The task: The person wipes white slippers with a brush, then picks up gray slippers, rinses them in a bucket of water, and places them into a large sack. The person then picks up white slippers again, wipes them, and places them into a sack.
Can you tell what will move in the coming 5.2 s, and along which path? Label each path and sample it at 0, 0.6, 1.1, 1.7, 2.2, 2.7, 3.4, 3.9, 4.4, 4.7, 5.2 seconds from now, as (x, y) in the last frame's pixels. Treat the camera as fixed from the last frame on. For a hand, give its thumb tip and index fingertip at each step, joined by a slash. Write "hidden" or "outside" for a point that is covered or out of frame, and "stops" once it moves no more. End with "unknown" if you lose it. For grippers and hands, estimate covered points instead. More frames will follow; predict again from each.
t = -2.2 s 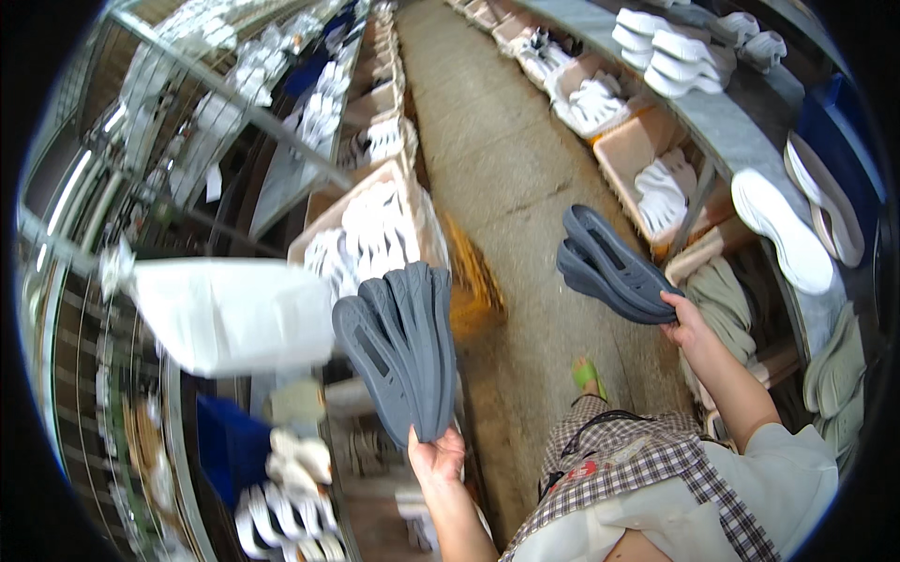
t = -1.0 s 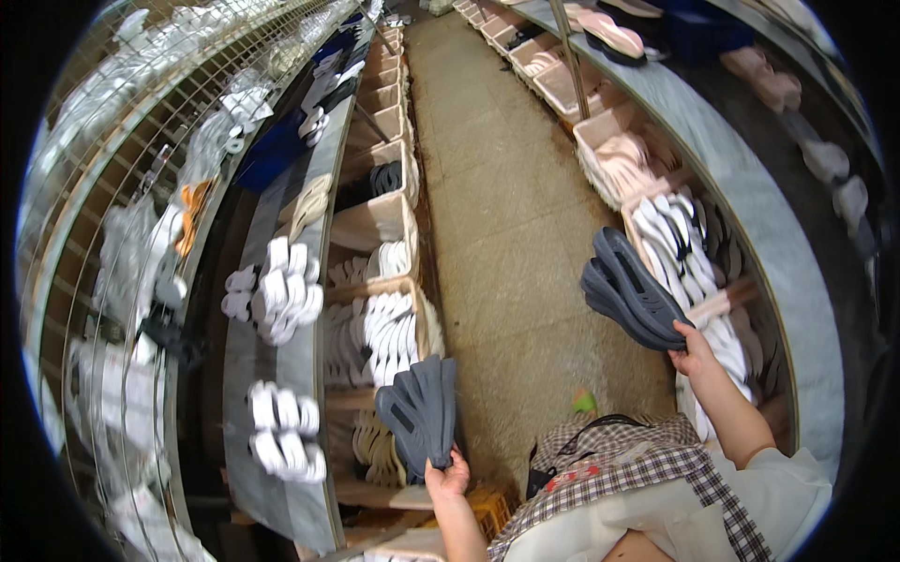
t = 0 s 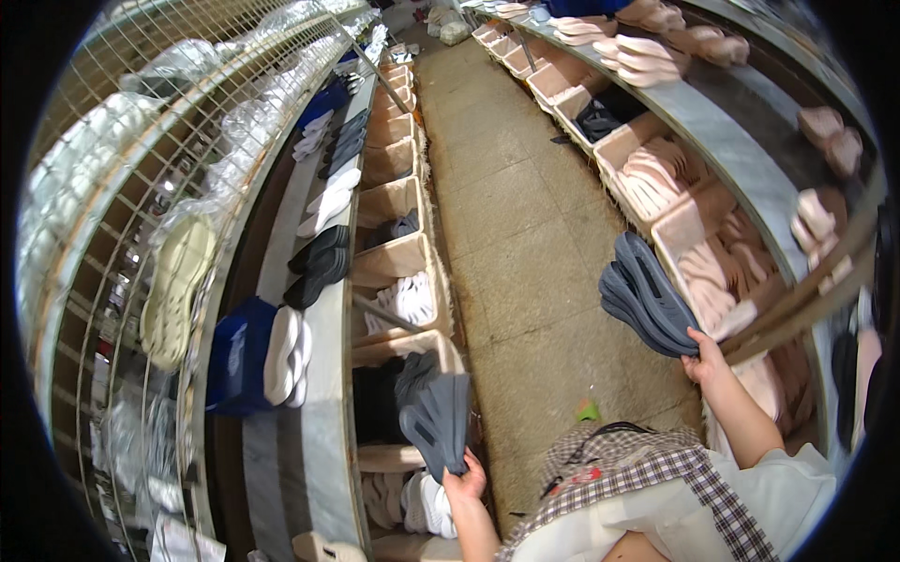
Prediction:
stack of dark gray shoe soles: (439, 420) (417, 221) (401, 172) (375, 191) (383, 194) stops
stack of dark gray shoe soles: (647, 296) (577, 159) (504, 112) (469, 114) (482, 140) (475, 146) (422, 138) (381, 152) (372, 193) (369, 199) (366, 207)
left hand: (447, 455)/(454, 446) (419, 236)/(426, 229) (403, 174)/(408, 176) (366, 186)/(361, 196) (385, 187)/(380, 189) (385, 188)/(379, 195) (413, 140)/(419, 149) (393, 152)/(391, 162) (366, 198)/(360, 194) (373, 205)/(364, 203) (359, 206)/(355, 208)
right hand: (689, 327)/(686, 329) (603, 162)/(604, 166) (520, 104)/(523, 108) (475, 98)/(481, 102) (480, 119)/(488, 124) (473, 124)/(481, 129) (433, 115)/(445, 119) (400, 143)/(407, 151) (452, 152)/(454, 153) (451, 160)/(453, 160) (464, 161)/(465, 161)

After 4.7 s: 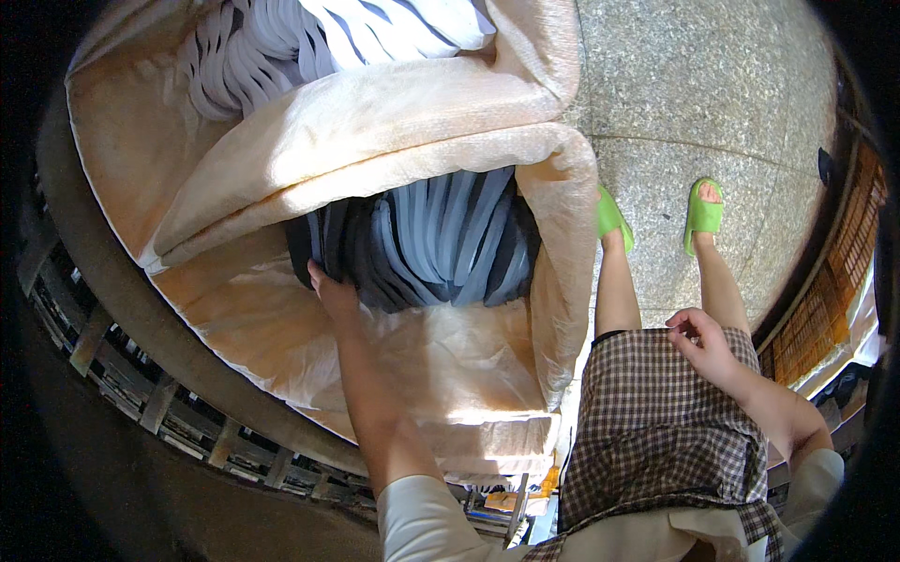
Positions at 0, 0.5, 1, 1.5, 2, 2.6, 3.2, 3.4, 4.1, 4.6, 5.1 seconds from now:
stack of four white shoe soles: (129, 475) (129, 475) (129, 475) (129, 475) (129, 475) (129, 475) (129, 475) (129, 475) (142, 489) (171, 512) hidden
left hand: (345, 269)/(310, 258) (297, 259)/(284, 255) (326, 269)/(312, 265) (340, 285)/(313, 263) (324, 282)/(292, 283) (330, 288)/(293, 276) unknown
right hand: (673, 337)/(676, 326) (699, 299)/(701, 292) (695, 291)/(696, 286) (706, 289)/(701, 283) (704, 287)/(704, 280) (742, 298)/(744, 290) (793, 407)/(795, 406) (791, 415)/(792, 413) (743, 475)/(749, 466) (793, 465)/(798, 453) unknown

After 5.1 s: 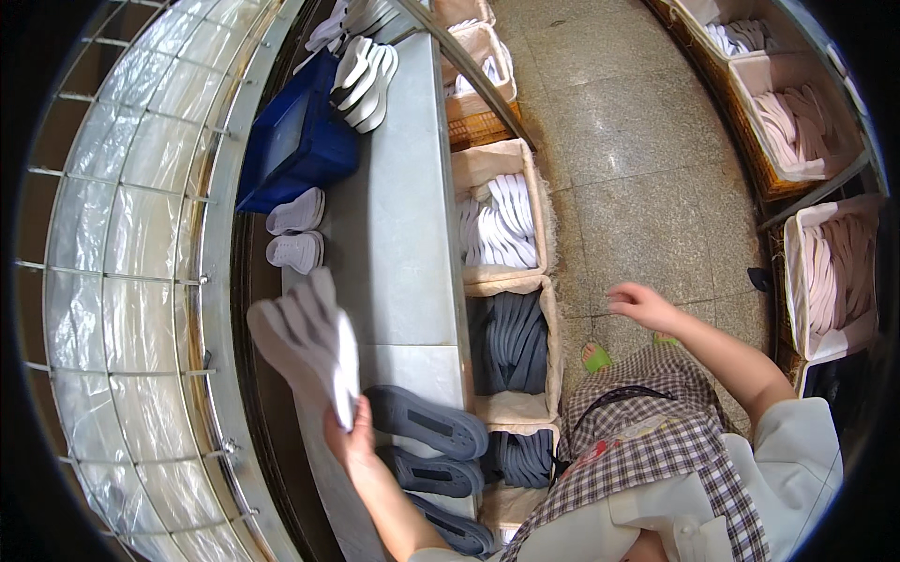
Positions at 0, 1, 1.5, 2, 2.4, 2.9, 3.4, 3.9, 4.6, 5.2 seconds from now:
stack of four white shoe soles: (309, 341) (579, 284) (589, 294) (591, 291) (603, 294) (616, 323) (623, 336) (653, 314) (645, 311) (637, 333)
left hand: (333, 399)/(336, 389) (613, 310)/(621, 267) (598, 313)/(621, 285) (620, 312)/(627, 277) (605, 304)/(604, 270) (613, 302)/(616, 269) (637, 343)/(646, 308) (643, 305)/(652, 276) (632, 308)/(647, 284) (624, 347)/(653, 298)
right hand: (612, 308)/(608, 294) (721, 348)/(669, 290) (709, 353)/(669, 294) (698, 364)/(674, 294) (698, 371)/(681, 302) (691, 364)/(686, 295) (694, 354)/(691, 278) (703, 304)/(687, 255) (706, 280)/(677, 280) (720, 329)/(686, 291)

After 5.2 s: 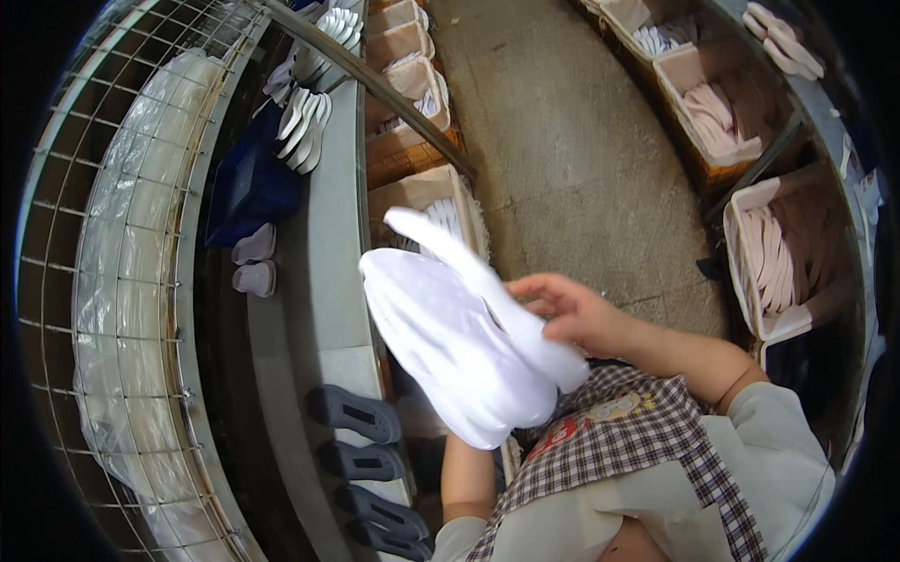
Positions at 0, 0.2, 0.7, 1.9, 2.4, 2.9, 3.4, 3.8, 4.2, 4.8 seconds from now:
stack of four white shoe soles: (468, 330) (453, 325) (425, 345) (313, 379) (327, 319) (329, 326) stops
stack of four white shoe soles: (255, 261) (255, 261) (255, 261) (255, 261) (255, 261) (255, 261) (271, 274) (265, 267) (264, 258) (397, 60)
left hand: (438, 339)/(470, 300) (408, 357)/(441, 311) (387, 370)/(420, 321) (326, 388)/(338, 366) (320, 306)/(326, 298) (282, 303)/(259, 311) (264, 312)/(270, 309) (253, 279)/(264, 284) (274, 283)/(280, 282) (427, 106)/(401, 117)
right hand: (545, 323)/(512, 291) (569, 283)/(517, 263) (533, 311)/(481, 305) (354, 317)/(349, 313) (578, 285)/(576, 282) (580, 250)/(579, 247) (506, 191)/(505, 190) (480, 195)/(482, 194) (470, 169)/(472, 170) (432, 63)/(426, 78)

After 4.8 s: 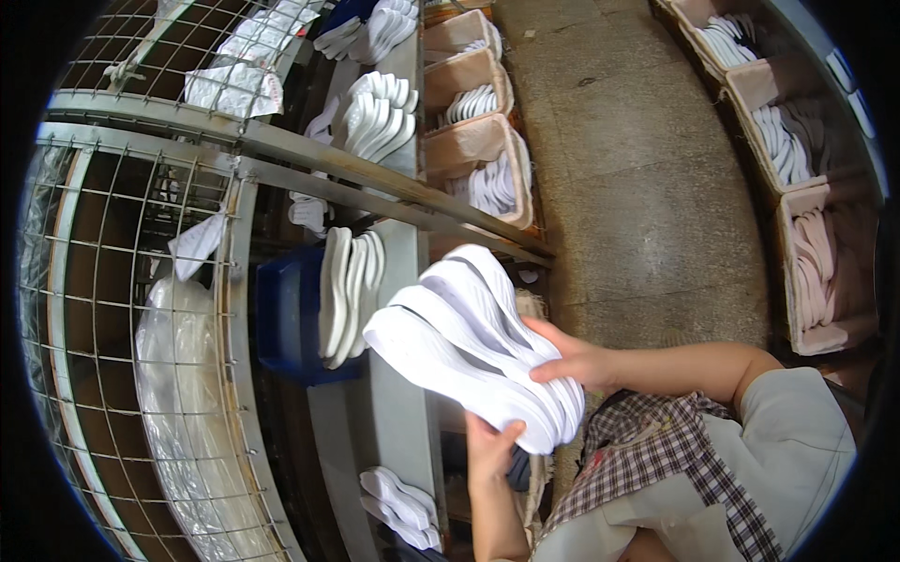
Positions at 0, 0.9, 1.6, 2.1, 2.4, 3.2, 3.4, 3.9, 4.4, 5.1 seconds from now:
stack of four white shoe soles: (478, 347) (531, 329) (513, 328) (531, 344) (522, 355) (517, 361) (534, 365) (515, 387) (430, 430) (386, 411)
left hand: (516, 415)/(480, 381) (520, 344)/(537, 317) (507, 342)/(512, 318) (508, 342)/(525, 320) (499, 355)/(518, 326) (487, 378)/(511, 343) (491, 372)/(518, 359) (495, 380)/(508, 361) (421, 446)/(416, 435) (377, 460)/(362, 468)
right hand: (532, 376)/(517, 326) (563, 351)/(553, 296) (592, 378)/(565, 303) (589, 324)/(562, 306) (584, 350)/(560, 312) (610, 327)/(566, 313) (598, 351)/(561, 327) (558, 383)/(540, 346) (463, 419)/(450, 380) (395, 386)/(396, 379)

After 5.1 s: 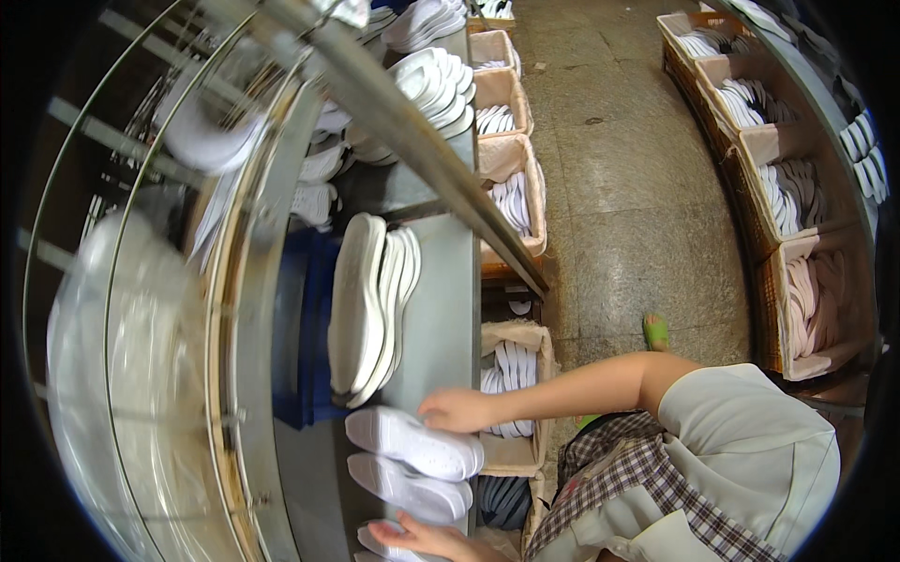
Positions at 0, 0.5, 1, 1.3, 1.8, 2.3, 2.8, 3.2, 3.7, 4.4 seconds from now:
pair of white soles with black heels: hidden (310, 197) (310, 197) (310, 197) (294, 219) (418, 4) outside outside outside outside
left hand: (395, 515)/(371, 525) (586, 176)/(554, 153) (330, 104)/(319, 119) (298, 229)/(303, 239) (292, 282)/(295, 280) (407, 62)/(407, 66) (571, 11)/(547, 24) (541, 14)/(533, 15) (545, 23)/(547, 30) (537, 18)/(523, 22)
right hand: (425, 425)/(420, 416) (636, 227)/(629, 229) (637, 168)/(632, 169) (607, 141)/(604, 142) (567, 118)/(564, 122) (562, 54)/(552, 59) outside/(534, 9) outside/(552, 7) (561, 0)/(549, 21) (569, 5)/(548, 17)

